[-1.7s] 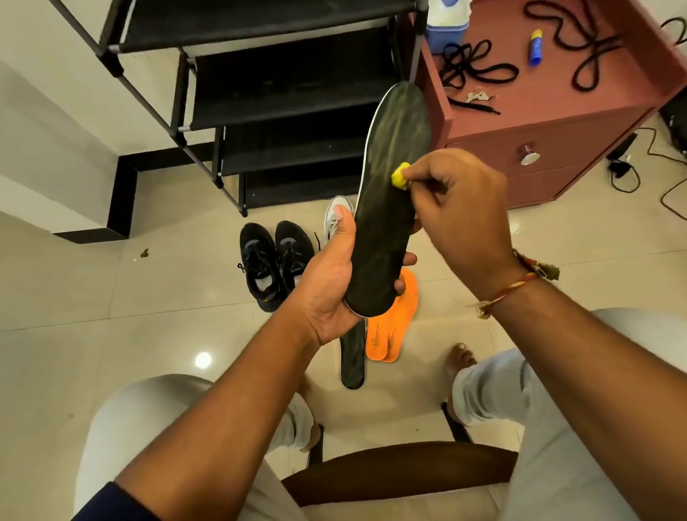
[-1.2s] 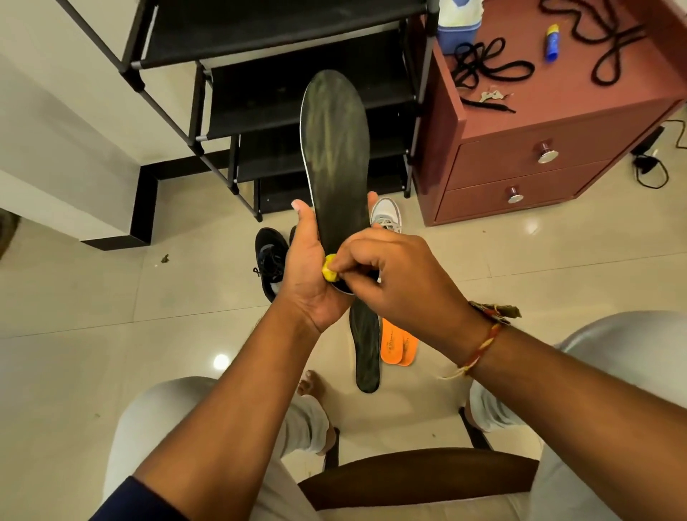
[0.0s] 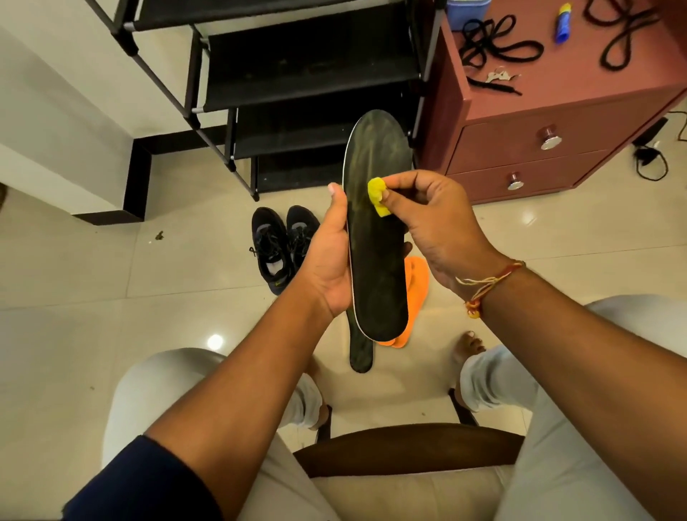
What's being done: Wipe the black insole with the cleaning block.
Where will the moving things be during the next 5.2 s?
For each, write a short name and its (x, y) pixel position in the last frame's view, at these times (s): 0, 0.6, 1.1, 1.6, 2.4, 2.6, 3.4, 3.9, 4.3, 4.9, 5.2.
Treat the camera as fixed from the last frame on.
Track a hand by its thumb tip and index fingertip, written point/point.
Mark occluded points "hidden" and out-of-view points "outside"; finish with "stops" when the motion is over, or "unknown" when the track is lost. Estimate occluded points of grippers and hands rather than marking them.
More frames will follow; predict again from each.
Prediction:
black insole: (377, 226) (351, 215) (367, 218) (360, 196) (387, 229) (372, 220) (362, 191) (299, 167) (279, 169) (336, 195) (376, 215)
yellow cleaning block: (378, 196) (368, 198) (379, 193) (336, 227) (402, 171) (366, 195) (360, 195) (349, 216) (352, 222) (327, 231) (385, 174)
left hand: (333, 188)/(390, 198) (308, 179)/(367, 184) (334, 186)/(381, 188) (325, 191)/(380, 192) (344, 183)/(411, 197) (327, 176)/(400, 192) (321, 172)/(392, 186) (254, 167)/(314, 153) (234, 166)/(289, 151) (276, 173)/(361, 176) (326, 185)/(393, 190)
right hand: (381, 189)/(378, 183) (381, 191)/(378, 178) (373, 201)/(382, 171) (348, 233)/(338, 229) (406, 170)/(403, 166) (376, 202)/(368, 195) (372, 201)/(366, 195) (361, 222)/(353, 216) (362, 228)/(357, 222) (342, 237)/(331, 232) (397, 175)/(392, 172)

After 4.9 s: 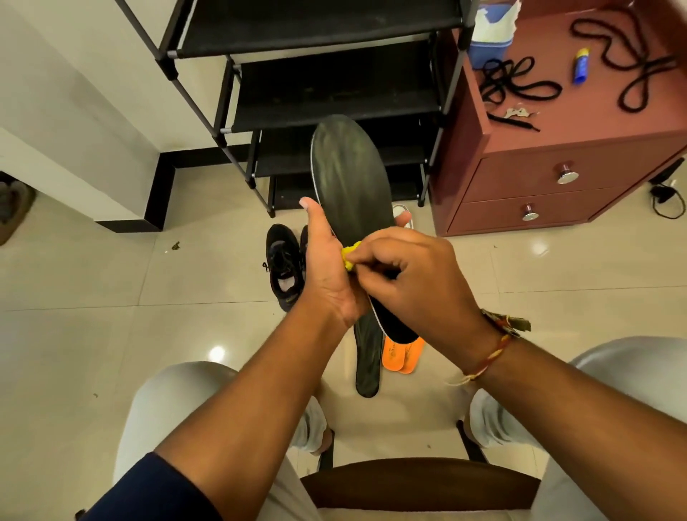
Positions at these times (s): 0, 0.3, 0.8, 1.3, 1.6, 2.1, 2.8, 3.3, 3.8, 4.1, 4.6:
black insole: (360, 220) (397, 242) (408, 252) (403, 265) (418, 262) (405, 274) (406, 284) (416, 292) (424, 303) (421, 302) (417, 300)
yellow cleaning block: (350, 256) (409, 203) (411, 203) (381, 207) (434, 193) (409, 206) (402, 210) (408, 203) (417, 201) (402, 200) (392, 207)
left hand: (304, 197)/(384, 204) (351, 210)/(414, 218) (368, 215)/(428, 224) (378, 215)/(426, 221) (383, 218)/(430, 230) (358, 206)/(419, 212) (361, 218)/(408, 219) (374, 213)/(429, 222) (382, 220)/(434, 229) stops
right hand: (364, 262)/(354, 256) (421, 205)/(416, 202) (415, 207)/(411, 201) (390, 216)/(385, 210) (437, 186)/(437, 185) (414, 203)/(414, 194) (401, 218)/(402, 209) (413, 204)/(435, 185) (422, 196)/(448, 183) (409, 196)/(431, 187) (399, 208)/(420, 197)

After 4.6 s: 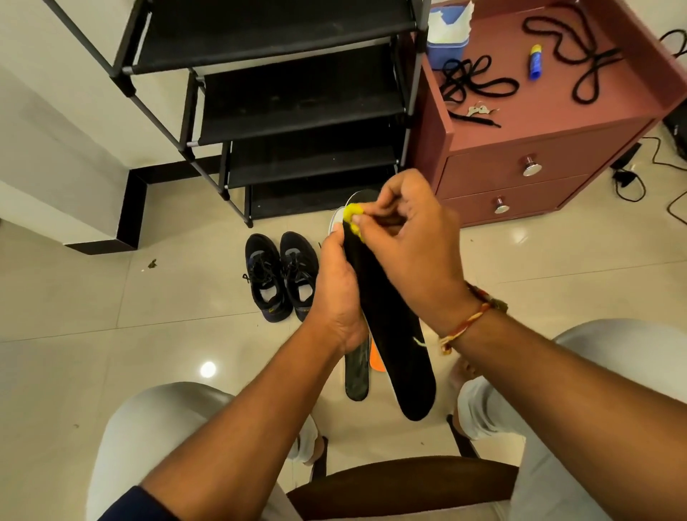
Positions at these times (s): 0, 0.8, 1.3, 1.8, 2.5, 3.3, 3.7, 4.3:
black insole: (386, 304) (352, 288) (385, 295) (390, 305) (370, 283) (300, 234) (254, 218) (280, 225)
yellow cleaning block: (353, 215) (321, 248) (382, 203) (369, 206) (368, 218) (311, 274) (320, 274) (302, 286)
left hand: (345, 229)/(402, 233) (309, 213)/(372, 222) (335, 215)/(390, 223) (346, 222)/(405, 232) (312, 205)/(375, 216) (211, 191)/(294, 171) (160, 197)/(238, 161) (196, 202)/(276, 172)
right hand: (360, 215)/(379, 203) (329, 252)/(346, 238) (388, 199)/(406, 189) (373, 208)/(392, 199) (374, 218)/(388, 207) (323, 272)/(338, 260) (332, 275)/(342, 263) (310, 286)/(323, 274)

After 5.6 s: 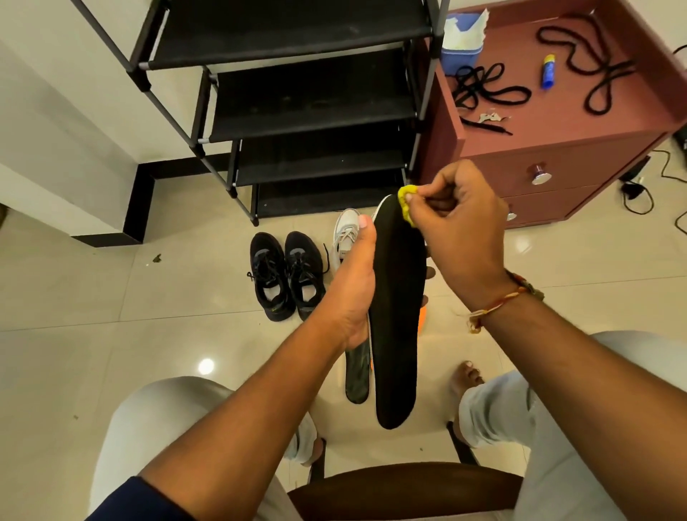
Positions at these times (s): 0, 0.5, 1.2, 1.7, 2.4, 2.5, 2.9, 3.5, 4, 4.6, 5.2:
black insole: (397, 304) (340, 251) (277, 234) (319, 265) (326, 351) (315, 368) (318, 379) stops
black insole: (357, 372) (357, 372) (357, 372) (357, 372) (357, 372) (357, 372) (357, 372) (341, 297) (339, 285) (386, 314) (302, 476)
yellow cleaning block: (407, 200) (347, 261) (373, 268) hidden hidden hidden (358, 384) (359, 383) (367, 369) (412, 310) (368, 384)
left hand: (361, 220)/(412, 231) (275, 188)/(346, 199) (185, 194)/(262, 179) (258, 205)/(291, 216) (342, 288)/(330, 275) (345, 298)/(331, 281) (342, 301)/(330, 282) (353, 311)/(341, 296) (353, 305)/(337, 284) (348, 283)/(375, 297) (299, 346)/(365, 334)
right hand: (413, 191)/(430, 189) (354, 261)/(365, 255) (381, 257)/(362, 256) (347, 284)/(346, 300) (323, 361)/(327, 375) (315, 367)/(319, 379) (350, 360)/(366, 362) (354, 364)/(369, 366) (351, 351)/(369, 362) (383, 276)/(411, 289) (390, 365)/(370, 361)

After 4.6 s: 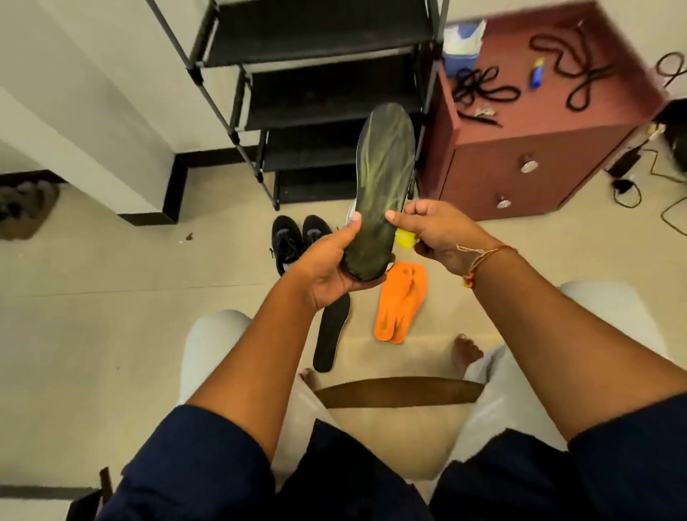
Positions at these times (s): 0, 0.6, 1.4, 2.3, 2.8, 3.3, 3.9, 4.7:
black insole: (381, 191) (334, 224) (320, 206) (319, 199) (335, 202) (317, 194) (326, 194) (355, 195)
yellow cleaning block: (405, 237) (371, 276) (355, 281) (359, 265) (363, 255) (352, 271) (343, 271) (351, 254)
left hand: (359, 217)/(379, 233) (323, 257)/(370, 253) (319, 256)/(369, 249) (316, 252)/(369, 245) (332, 257)/(384, 249) (320, 250)/(372, 244) (326, 254)/(382, 250) (345, 258)/(388, 256)
right hand: (385, 213)/(404, 220) (387, 262)/(373, 259) (366, 289)/(358, 282) (364, 276)/(364, 251) (372, 253)/(370, 251) (357, 277)/(356, 274) (354, 271)/(349, 270) (356, 260)/(353, 259)

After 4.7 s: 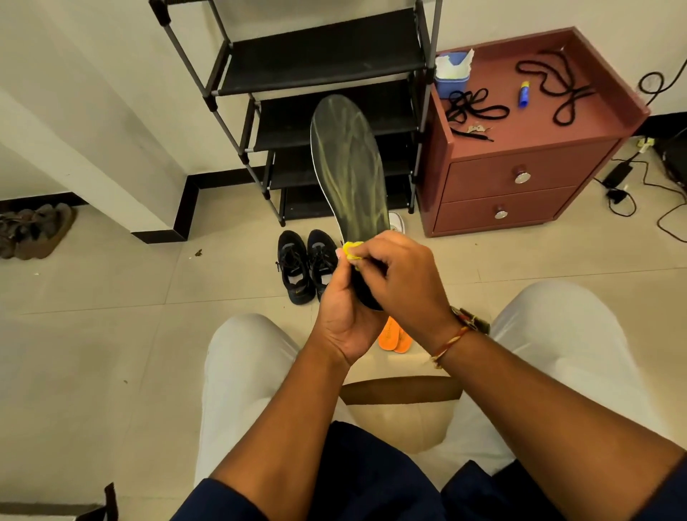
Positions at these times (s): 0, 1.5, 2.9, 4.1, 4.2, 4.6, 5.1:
black insole: (355, 199) (343, 247) (352, 238) (371, 229) (373, 250) (370, 263) (388, 259)
yellow cleaning block: (352, 250) (370, 250) (371, 237) (351, 241) (371, 228) (356, 233) (399, 215)
left hand: (347, 257)/(387, 253) (310, 244)/(372, 237) (324, 241)/(381, 237) (354, 248)/(392, 248) (347, 244)/(397, 247) (356, 247)/(394, 246) (360, 249)/(403, 255)
right hand: (357, 256)/(354, 255) (372, 254)/(371, 238) (377, 239)/(377, 235) (359, 246)/(350, 242) (381, 227)/(374, 224) (364, 237)/(357, 235) (405, 215)/(404, 207)

